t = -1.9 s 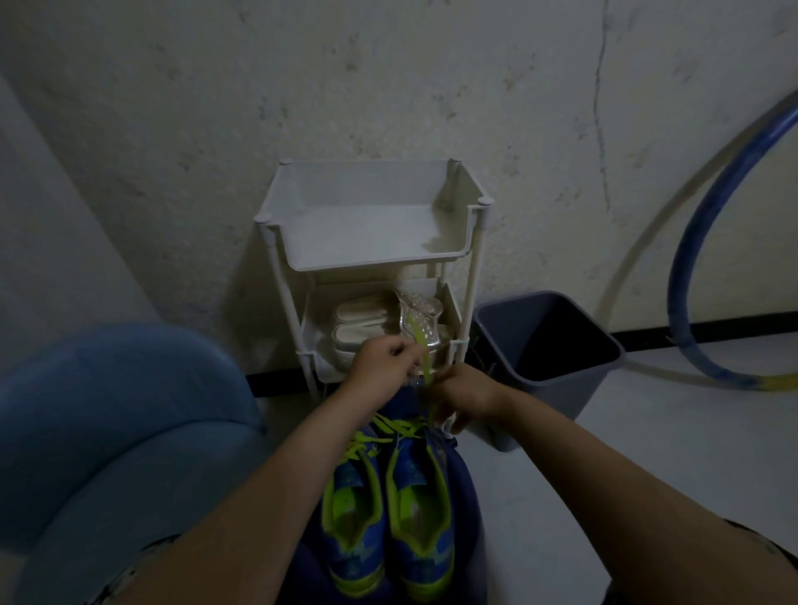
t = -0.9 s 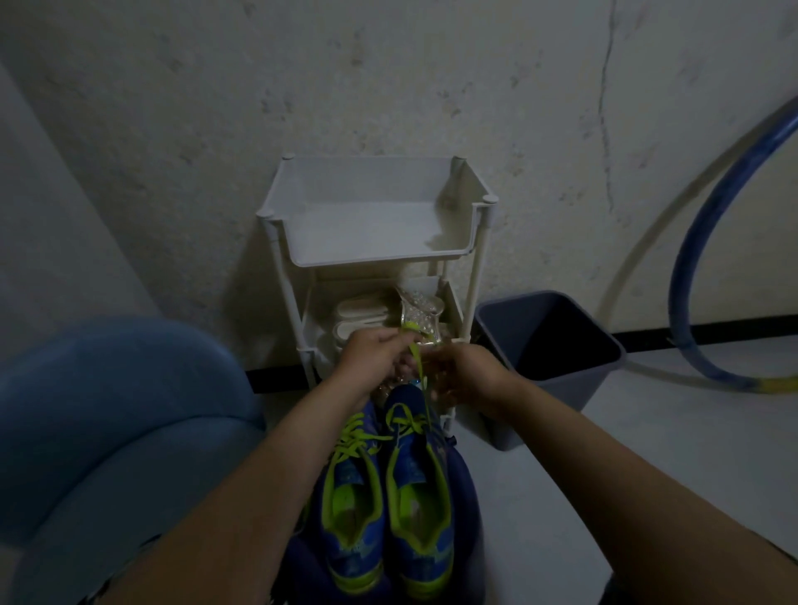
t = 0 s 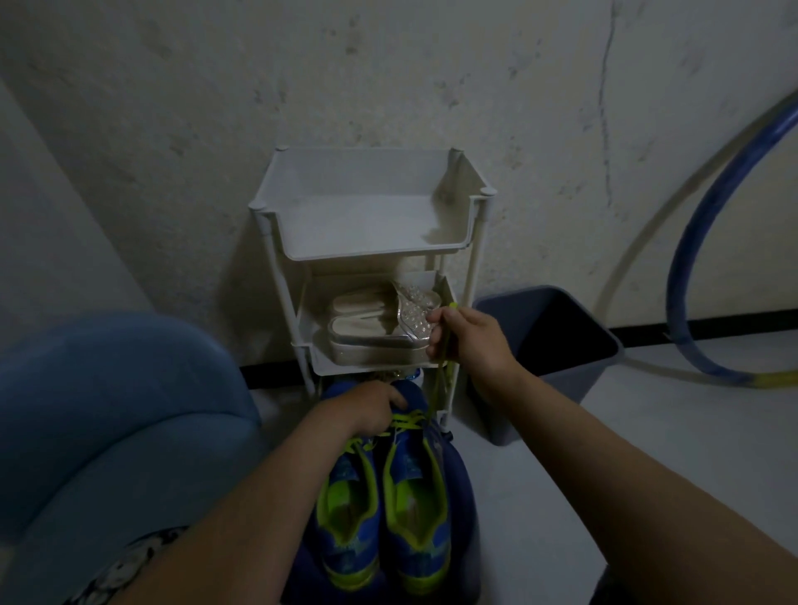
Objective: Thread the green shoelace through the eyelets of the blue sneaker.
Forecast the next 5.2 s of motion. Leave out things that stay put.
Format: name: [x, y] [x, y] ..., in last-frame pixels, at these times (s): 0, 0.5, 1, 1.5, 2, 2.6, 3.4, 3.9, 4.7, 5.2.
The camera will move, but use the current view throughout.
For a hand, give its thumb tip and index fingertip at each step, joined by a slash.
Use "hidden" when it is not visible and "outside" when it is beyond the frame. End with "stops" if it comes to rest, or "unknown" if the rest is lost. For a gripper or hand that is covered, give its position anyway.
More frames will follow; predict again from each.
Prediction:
green shoelace: [436, 389] [417, 401] [392, 398] [414, 373] [417, 414] [414, 419] [401, 424] [394, 423] [391, 427] [375, 421]
left hand: [379, 408]/[408, 402] [402, 325]/[426, 304] [399, 353]/[394, 373] [323, 361]/[320, 380] [379, 375]/[373, 387] [393, 392]/[384, 403] [409, 453]/[384, 438] [386, 446]/[373, 442] [377, 437]/[380, 446] [355, 391]/[357, 400]
right hand: [449, 311]/[428, 324] [408, 345]/[403, 372] [408, 352]/[402, 377] [456, 370]/[461, 382] [408, 370]/[411, 381] [397, 389]/[395, 396] [409, 430]/[419, 436] [400, 431]/[414, 435] [393, 433]/[402, 436] [386, 417]/[382, 418]

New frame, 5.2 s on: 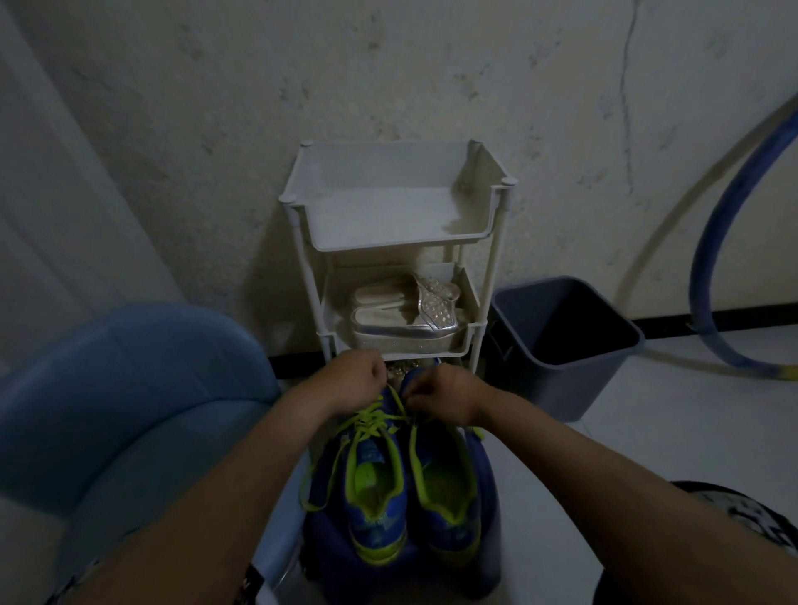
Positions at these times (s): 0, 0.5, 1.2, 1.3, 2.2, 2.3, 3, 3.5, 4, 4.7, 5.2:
green shoelace: [399, 405] [403, 387] [400, 387] [402, 389] [391, 395] [391, 397] [375, 396] [411, 381] [419, 401] [410, 390] [420, 402]
left hand: [380, 377]/[382, 386] [393, 391]/[397, 393] [375, 318]/[387, 330] [381, 355]/[395, 358] [390, 362]/[396, 368] [385, 370]/[387, 375] [318, 394]/[316, 386] [397, 391]/[397, 396] [413, 322]/[424, 333] [392, 304]/[402, 307] [411, 347]/[413, 370]
right hand: [410, 403]/[405, 404] [398, 349]/[402, 361] [395, 377]/[396, 386] [393, 351]/[394, 363] [415, 398]/[401, 400] [409, 401]/[400, 399] [387, 384]/[392, 400] [409, 317]/[394, 343] [422, 304]/[409, 351] [402, 364]/[402, 398] [420, 333]/[407, 347]

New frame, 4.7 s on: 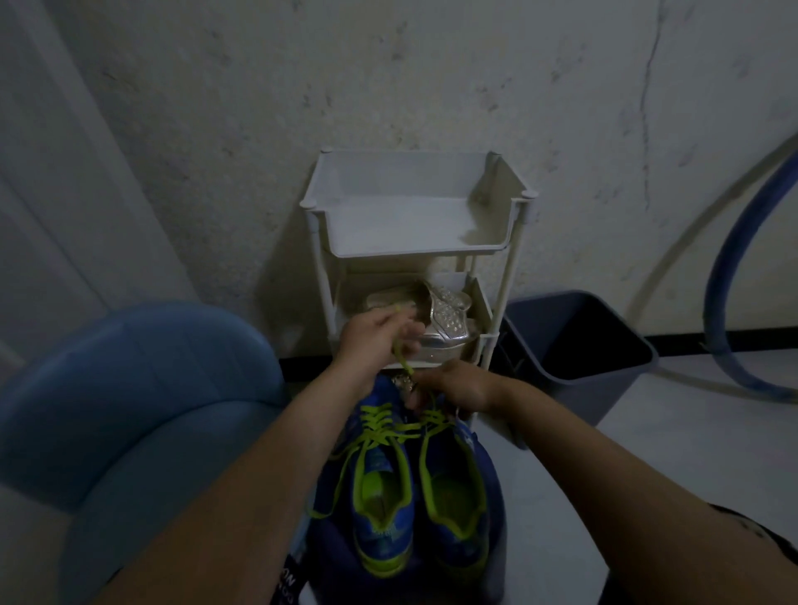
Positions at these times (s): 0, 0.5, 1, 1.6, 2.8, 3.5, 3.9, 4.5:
green shoelace: [421, 399] [431, 412] [422, 371] [434, 418] [455, 421] [458, 427] [455, 427] [460, 417]
left hand: [407, 313]/[417, 315] [424, 356]/[425, 380] [376, 359]/[374, 366] [423, 388]/[428, 396] [447, 424]/[438, 443] [452, 431]/[446, 443] [443, 439]/[440, 427] [433, 435]/[444, 411]
right hand: [414, 373]/[413, 407] [433, 342]/[420, 356] [436, 365]/[437, 377] [435, 391]/[437, 390] [464, 433]/[476, 438] [463, 425]/[474, 439] [468, 429]/[475, 439] [499, 364]/[489, 370]

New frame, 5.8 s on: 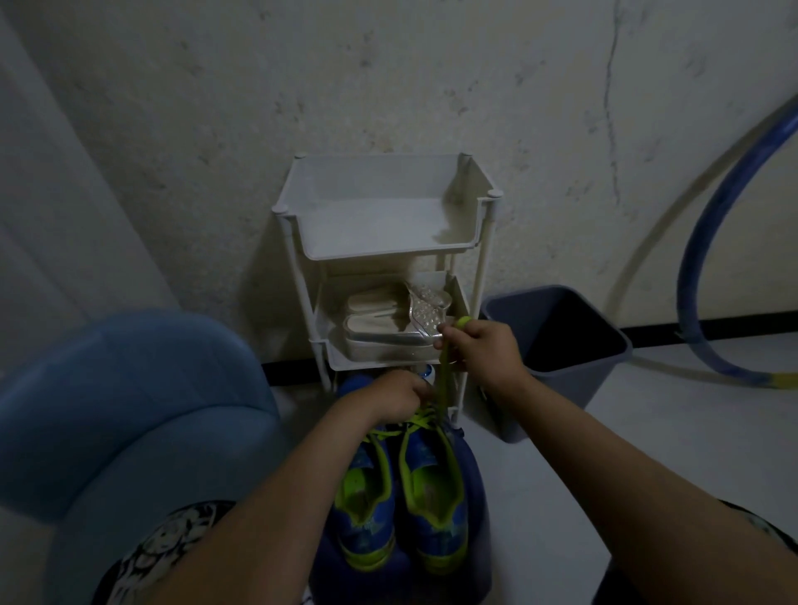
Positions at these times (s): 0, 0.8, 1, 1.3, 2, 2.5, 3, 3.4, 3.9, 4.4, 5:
green shoelace: [443, 387] [428, 384] [414, 374] [418, 411] [418, 372] [425, 410] [424, 413] [427, 416] [414, 416] [408, 419] [405, 418]
left hand: [417, 402]/[439, 404] [422, 336]/[427, 345] [390, 344]/[383, 337] [420, 353]/[430, 354] [368, 363]/[364, 378] [409, 370]/[396, 391] [406, 379]/[395, 392] [413, 388]/[411, 400] [404, 424]/[393, 430] [397, 443]/[385, 434] [391, 430]/[390, 435]
right hand: [449, 328]/[440, 332] [428, 403]/[432, 413] [427, 378]/[420, 392] [413, 365]/[410, 383] [455, 371]/[458, 382] [406, 379]/[394, 373] [416, 389]/[407, 386] [417, 397]/[415, 396] [418, 414]/[421, 416] [416, 433]/[428, 437] [409, 434]/[426, 440]

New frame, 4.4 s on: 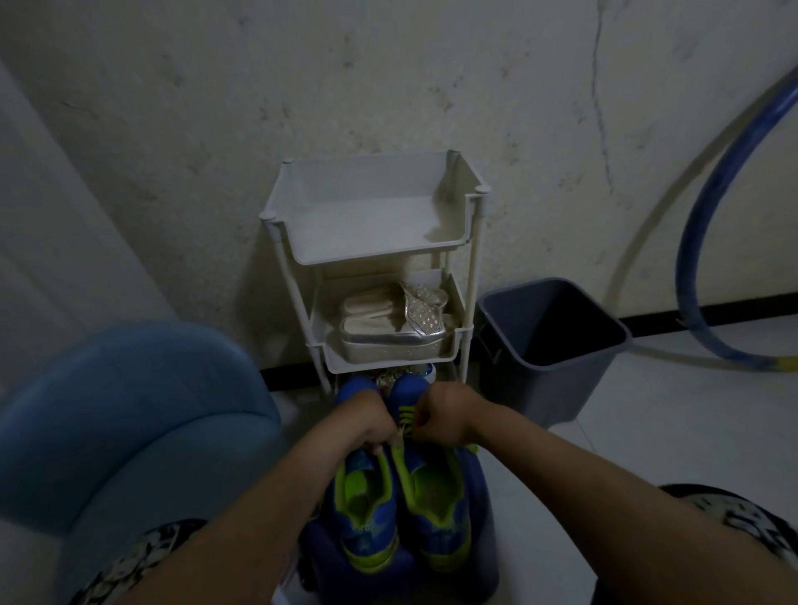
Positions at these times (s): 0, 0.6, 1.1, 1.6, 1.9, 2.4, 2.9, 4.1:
green shoelace: [407, 419] [403, 419] [400, 418] [384, 406] [385, 397] [376, 390] [374, 408] [402, 416]
left hand: [397, 444]/[385, 436] [390, 431]/[389, 436] [379, 431]/[379, 435] [365, 386]/[365, 402] [384, 411]/[386, 406] [362, 339]/[352, 367] [348, 347]/[356, 358] [391, 427]/[396, 426]
right hand: [415, 433]/[427, 436] [409, 434]/[425, 439] [405, 434]/[406, 427] [391, 416]/[391, 422] [378, 357]/[389, 370] [381, 409]/[376, 412] [415, 427]/[397, 407] [410, 428]/[410, 425]

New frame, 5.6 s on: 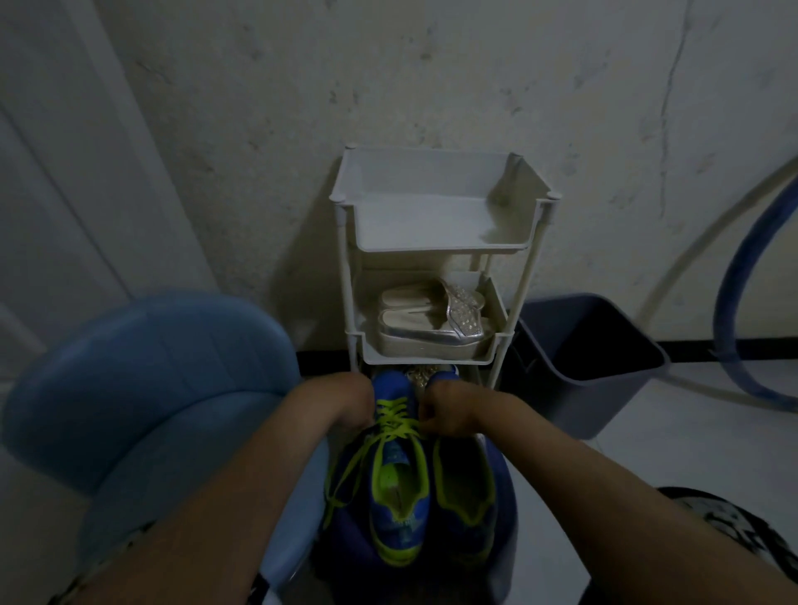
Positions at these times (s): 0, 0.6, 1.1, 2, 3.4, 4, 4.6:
green shoelace: [405, 424] [438, 401] [442, 370] [454, 381] [475, 423] [471, 413] [485, 415]
blue sneaker with green lining: [463, 470] [465, 475] [465, 475] [465, 475] [469, 476] [470, 476] [478, 476]
left hand: [366, 419]/[360, 418] [416, 388]/[416, 397] [422, 394]/[412, 398] [458, 327]/[466, 332] [467, 426]/[465, 432] [463, 424]/[456, 427] [457, 425]/[454, 428]
right hand: [420, 425]/[431, 429] [419, 342]/[414, 358] [471, 316]/[459, 329] [450, 370]/[439, 382] [485, 432]/[488, 431] [491, 433]/[492, 439] [524, 386]/[521, 384]

